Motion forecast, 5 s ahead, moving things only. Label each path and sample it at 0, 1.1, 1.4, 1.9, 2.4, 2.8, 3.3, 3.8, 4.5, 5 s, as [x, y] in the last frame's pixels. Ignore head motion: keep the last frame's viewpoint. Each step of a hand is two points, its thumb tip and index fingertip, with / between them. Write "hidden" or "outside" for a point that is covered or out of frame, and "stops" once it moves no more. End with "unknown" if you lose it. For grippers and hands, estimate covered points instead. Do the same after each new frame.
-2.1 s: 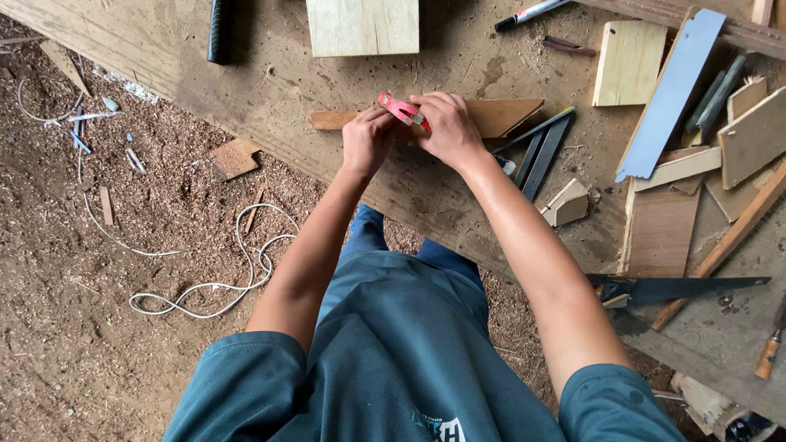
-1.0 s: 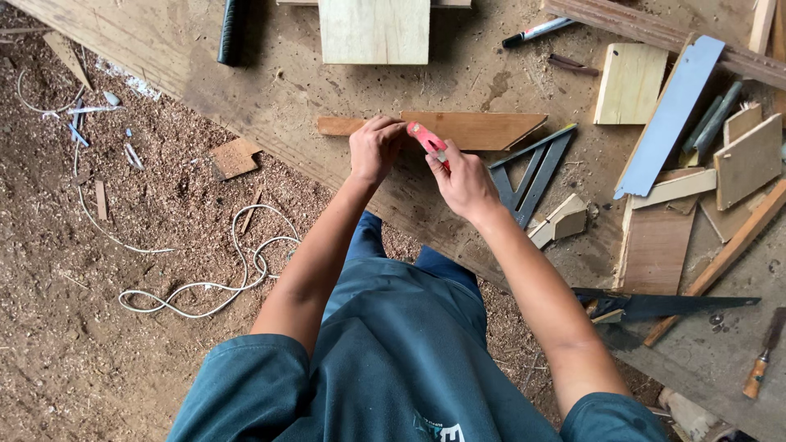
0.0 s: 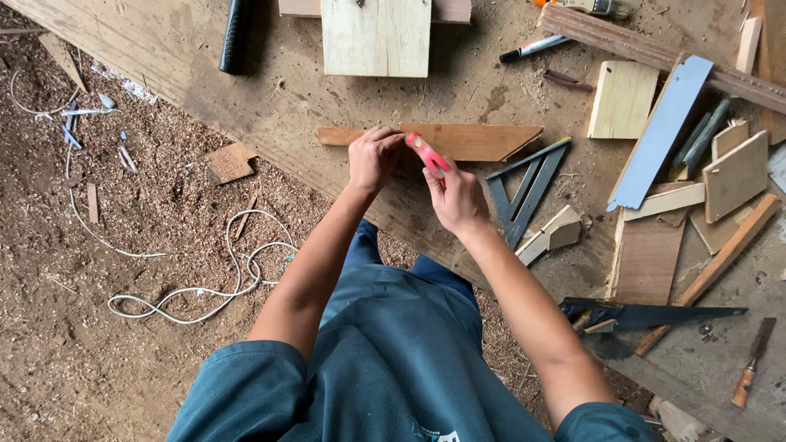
red claw hammer: [430, 156] [432, 154] [428, 151] [438, 153] [438, 158] [437, 162] [436, 155] [446, 155] [445, 160] [456, 160]
left hand: [402, 144]/[405, 134] [401, 145]/[410, 133] [401, 144]/[408, 130] [400, 145]/[411, 131] [411, 153]/[410, 134] stops
right hand: [428, 168]/[431, 155] [426, 164]/[436, 155] [424, 162]/[435, 160] [430, 161]/[437, 147] [431, 166]/[442, 163] [430, 168]/[438, 159] [430, 164]/[438, 154] [436, 166]/[444, 151] [438, 169]/[446, 155] [444, 170]/[449, 158]

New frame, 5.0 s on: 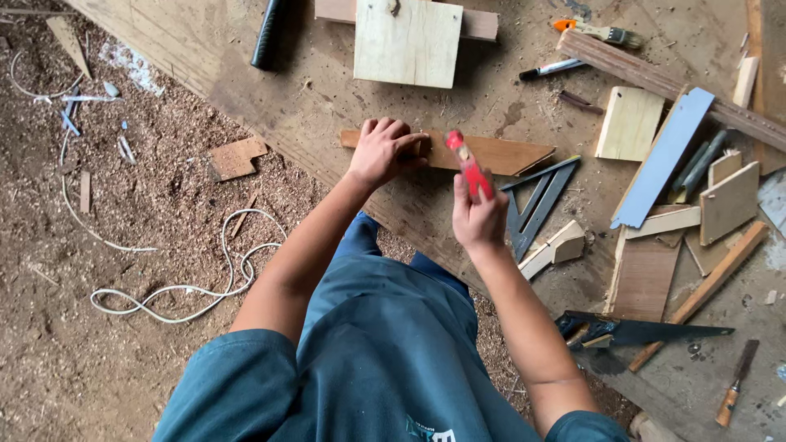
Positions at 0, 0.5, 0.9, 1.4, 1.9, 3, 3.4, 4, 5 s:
red claw hammer: [470, 168] [454, 170] [448, 165] [467, 168] [446, 166] [467, 159] [468, 170] [463, 171] [454, 163]
right hand: [458, 177]/[464, 166] [449, 178]/[454, 156] [447, 175]/[452, 163] [455, 171]/[461, 158] [444, 181]/[449, 163] [455, 171]/[458, 151] [452, 171]/[458, 166] [448, 174]/[454, 168] [448, 174]/[451, 161]

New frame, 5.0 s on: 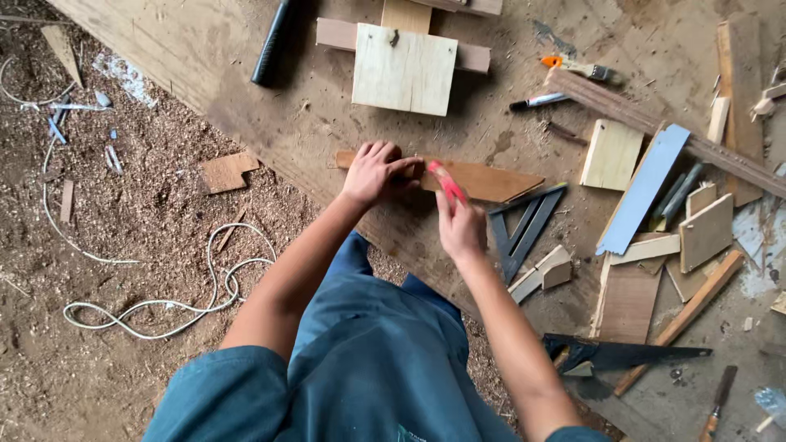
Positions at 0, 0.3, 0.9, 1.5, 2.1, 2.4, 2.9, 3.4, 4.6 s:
right hand: [442, 196]/[445, 184] [445, 193]/[451, 183] [445, 188]/[446, 185] [439, 201]/[447, 200] [437, 192]/[444, 195] [442, 188]/[447, 176] [436, 192]/[443, 193] [432, 185]/[440, 194] [445, 185]/[449, 168]

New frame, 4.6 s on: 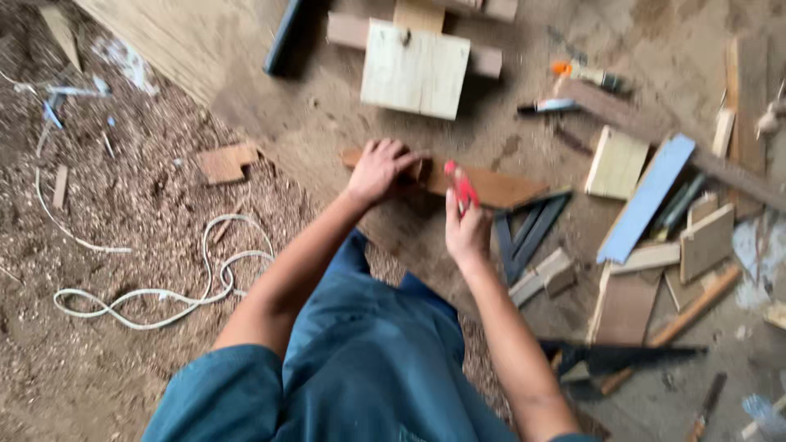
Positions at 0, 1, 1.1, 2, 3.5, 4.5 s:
red claw hammer: [463, 187] [487, 211] [473, 237] [443, 200] [492, 309] [522, 307]
knife-shaped wooden piece with handle: [454, 179] [450, 182] [451, 187] [453, 184] [441, 213] [442, 194]
left hand: [417, 191]/[426, 155] [379, 180]/[385, 160] [377, 176]/[385, 158] [373, 177]/[384, 156] [350, 205]/[355, 184] [356, 230]/[344, 203]
right hand: [450, 195]/[454, 178] [473, 222]/[476, 219] [464, 222]/[465, 219] [442, 214]/[448, 210] [478, 299]/[484, 300] [364, 191]/[375, 219]

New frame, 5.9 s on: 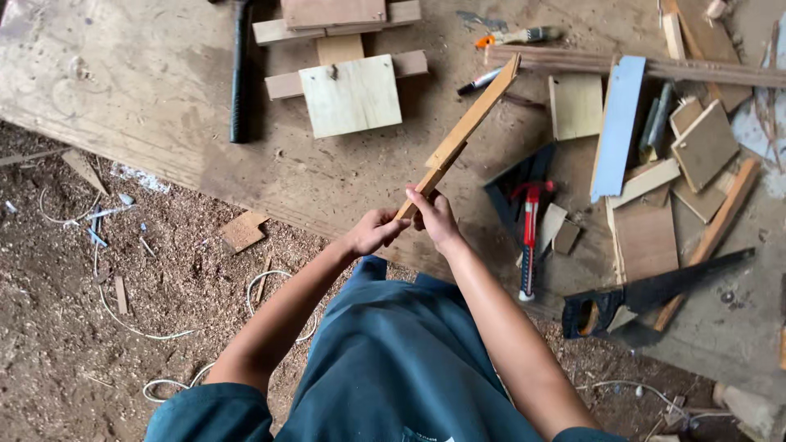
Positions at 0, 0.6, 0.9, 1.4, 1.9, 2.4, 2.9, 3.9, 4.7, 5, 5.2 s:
red claw hammer: [531, 227] [531, 227] [528, 221] [528, 220] [463, 206] [465, 140] [461, 149] [453, 198] [449, 205] [443, 206] [434, 205]
knife-shaped wooden piece with handle: [457, 139] [468, 116] [452, 123] [456, 131] [435, 128] [442, 160] [441, 167] stops
left hand: [406, 221]/[399, 232] [417, 193]/[421, 209] [411, 198]/[392, 203] [405, 194]/[418, 202] [393, 188]/[378, 194] [375, 194]/[377, 172] stops
right hand: [413, 193]/[410, 198] [418, 187]/[415, 192] [498, 214]/[524, 216] [520, 218]/[527, 221] [455, 206]/[462, 211] [467, 152]/[477, 150] [457, 182]/[470, 157] [454, 195]/[457, 204] [444, 207]/[450, 217] [441, 205]/[446, 216] [436, 208]/[443, 215]

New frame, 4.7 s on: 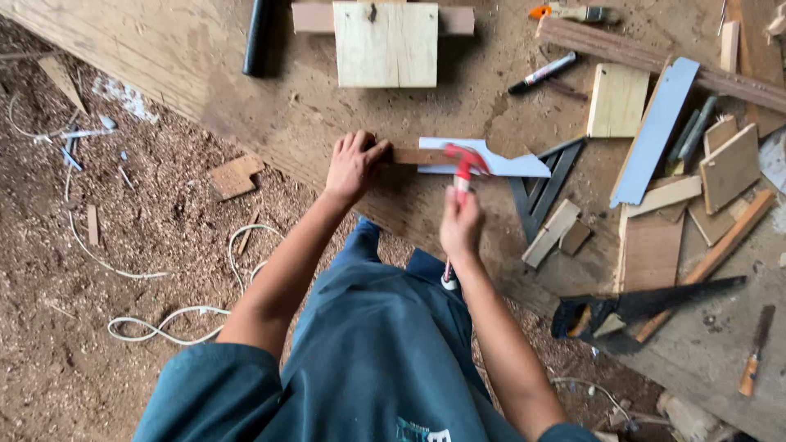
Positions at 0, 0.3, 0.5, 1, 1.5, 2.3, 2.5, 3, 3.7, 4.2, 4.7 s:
red claw hammer: [461, 194] [456, 194] [448, 193] [467, 187] [477, 192] [492, 195] [478, 183] [468, 175] [446, 179] [485, 187] [464, 174]
knife-shaped wooden piece with handle: [451, 157] [453, 158] [453, 158] [454, 160] [454, 160] [453, 143] [451, 135] [453, 149] stops
right hand: [449, 194]/[453, 205] [447, 191]/[450, 205] [441, 194]/[447, 203] [446, 194]/[450, 198] [463, 195]/[467, 194] [484, 187]/[487, 189] [467, 179]/[471, 183] [457, 176]/[460, 186] [444, 175]/[450, 187] [458, 170]/[455, 178] [450, 168]/[453, 178]

